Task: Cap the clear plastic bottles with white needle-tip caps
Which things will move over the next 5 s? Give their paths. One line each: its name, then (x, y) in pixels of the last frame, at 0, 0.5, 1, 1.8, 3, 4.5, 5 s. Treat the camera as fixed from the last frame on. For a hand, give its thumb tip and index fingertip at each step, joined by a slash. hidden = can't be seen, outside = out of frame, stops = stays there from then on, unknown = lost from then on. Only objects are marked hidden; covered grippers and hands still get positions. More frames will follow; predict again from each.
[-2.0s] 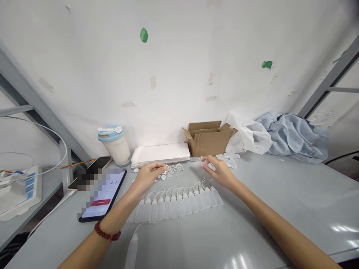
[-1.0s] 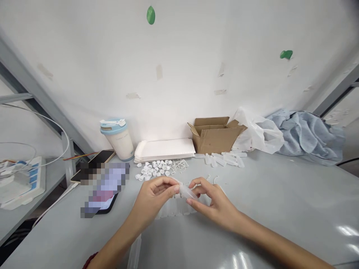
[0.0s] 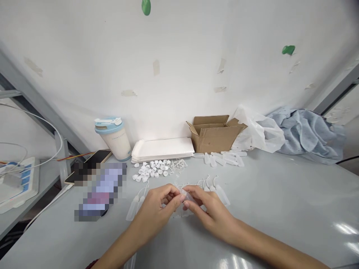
clear plastic bottle: (186, 200) (189, 211) (144, 264) (138, 259) (138, 264) stops
white needle-tip cap: (182, 193) (186, 194) (147, 238) (141, 237) (141, 237) hidden hidden
clear plastic bottle: hidden hidden hidden hidden (199, 157) (187, 193) (190, 194)
white needle-tip cap: hidden hidden hidden hidden (166, 173) (181, 190) (183, 190)
left hand: (184, 194)/(183, 204) (184, 218)/(192, 201) (139, 266)/(151, 241) (130, 267)/(146, 244) (165, 175)/(166, 177) (179, 196)/(185, 190) (179, 203)/(188, 189)
right hand: (186, 201)/(181, 194) (188, 198)/(182, 201) (175, 233)/(171, 220) (181, 211)/(178, 208) (202, 161)/(198, 161) (189, 199)/(192, 204) (190, 196)/(188, 192)

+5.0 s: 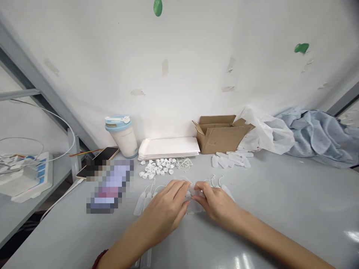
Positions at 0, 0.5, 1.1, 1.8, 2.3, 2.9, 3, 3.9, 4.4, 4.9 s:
clear plastic bottle: (196, 193) (197, 191) (200, 190) (196, 200) (197, 200) (197, 200) (197, 201) (198, 205) (192, 208) (162, 263)
white needle-tip cap: (190, 188) (191, 186) (196, 181) (193, 186) (195, 184) (195, 184) (195, 185) (197, 188) (191, 190) (165, 237)
left hand: (186, 201)/(194, 187) (186, 201)/(195, 185) (192, 212)/(198, 184) (194, 208)/(197, 184) (192, 204)/(199, 189) (193, 204)/(198, 189) (193, 204)/(199, 188) (195, 209)/(203, 190) (186, 214)/(201, 194) (151, 263)/(170, 242)
right hand: (196, 194)/(193, 191) (197, 195)/(191, 184) (198, 189)/(199, 184) (199, 190)/(194, 188) (198, 194)/(190, 194) (198, 197)/(194, 190) (197, 196)/(192, 189) (198, 197)/(185, 196) (196, 198)/(183, 193) (196, 191)/(189, 192)

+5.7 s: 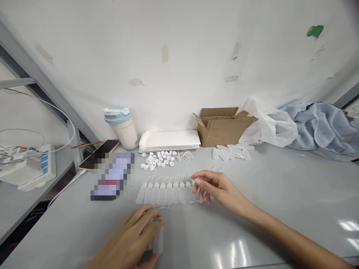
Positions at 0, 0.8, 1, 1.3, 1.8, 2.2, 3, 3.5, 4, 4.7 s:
clear plastic bottle: hidden hidden hidden hidden (216, 153) (213, 153) (193, 172) (190, 178) (189, 179) (190, 184)
white needle-tip cap: hidden hidden hidden hidden (183, 155) (184, 151) (172, 169) (171, 172) (176, 175) (182, 182)
left hand: (148, 244)/(164, 225) (147, 246)/(162, 227) (156, 236)/(168, 215) (170, 182)/(175, 178) (183, 155)/(183, 158) (182, 150)/(183, 155) (170, 169)/(173, 173) (168, 171)/(173, 176) (173, 175)/(177, 180) (182, 182)/(184, 184)
right hand: (197, 180)/(190, 182) (200, 175)/(194, 177) (206, 167)/(200, 167) (215, 155)/(210, 155) (219, 155)/(213, 156) (215, 158)/(211, 159) (199, 177)/(198, 180) (197, 185)/(197, 187) (197, 184)/(196, 186) (196, 190)/(196, 194)

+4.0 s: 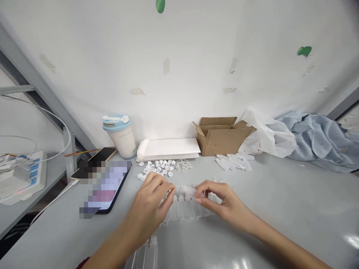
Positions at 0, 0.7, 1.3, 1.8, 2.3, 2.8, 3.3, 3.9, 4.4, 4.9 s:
clear plastic bottle: (189, 192) (190, 199) (193, 206) (196, 212) (199, 211) (199, 211) (198, 215) outside (163, 263) (161, 262)
white needle-tip cap: (176, 188) (182, 196) (188, 201) (190, 200) (194, 199) (195, 198) (194, 201) (173, 249) (163, 241) (162, 240)
left hand: (172, 189)/(177, 194) (182, 196)/(183, 198) (186, 203)/(193, 204) (183, 201)/(184, 191) (187, 215)/(196, 207) (194, 222)/(198, 204) (196, 225)/(197, 203) outside/(174, 248) outside/(165, 241) outside/(164, 238)
right hand: (197, 198)/(196, 201) (196, 205)/(197, 210) (195, 207)/(190, 201) (192, 214)/(189, 202) (192, 211)/(195, 204) (191, 206)/(200, 204) (190, 208)/(201, 206) outside/(181, 263) outside/(172, 258) outside/(172, 259)

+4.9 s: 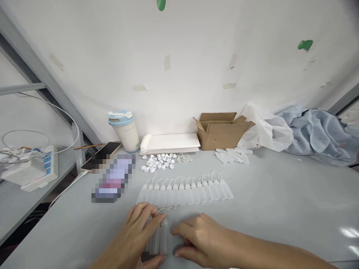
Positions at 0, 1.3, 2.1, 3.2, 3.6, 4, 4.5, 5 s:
clear plastic bottle: hidden (221, 156) (204, 169) (196, 179) (193, 185) (192, 187) (193, 188) (195, 185)
white needle-tip cap: hidden (183, 156) (184, 178) (185, 186) (187, 186) (186, 186) (186, 188) (187, 184)
left hand: (154, 247)/(166, 219) (182, 156)/(183, 161) (180, 179)/(184, 185) (184, 187)/(182, 198) (186, 186)/(183, 195) (185, 185)/(182, 195) (188, 187)/(185, 199) (186, 185)/(187, 188)
right hand: (178, 259)/(173, 237) (222, 159)/(220, 154) (212, 169)/(204, 164) (202, 182)/(197, 176) (200, 186)/(194, 181) (204, 192)/(191, 188) (207, 195)/(195, 195) (210, 192)/(197, 192)

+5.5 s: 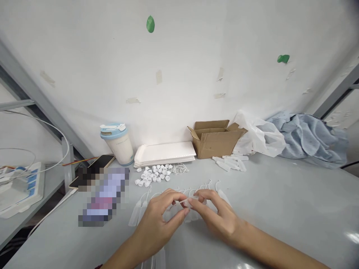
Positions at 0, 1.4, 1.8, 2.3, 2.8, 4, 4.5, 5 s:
clear plastic bottle: (192, 203) (192, 209) (192, 207) (192, 212) outside (169, 264) stops
white needle-tip cap: (186, 202) (190, 195) (189, 193) (190, 196) (170, 246) (169, 241) stops
left hand: (186, 208)/(189, 205) (186, 212)/(191, 195) (193, 219)/(190, 199) (192, 217)/(193, 199) outside/(172, 253) outside/(176, 249) (170, 188)/(175, 186) (188, 170)/(185, 172)
right hand: (202, 207)/(189, 201) (194, 201)/(184, 197) (193, 204)/(186, 198) (189, 210)/(183, 198) (194, 200)/(190, 204) (197, 198)/(194, 203) (217, 166)/(213, 167) (224, 167)/(218, 163)

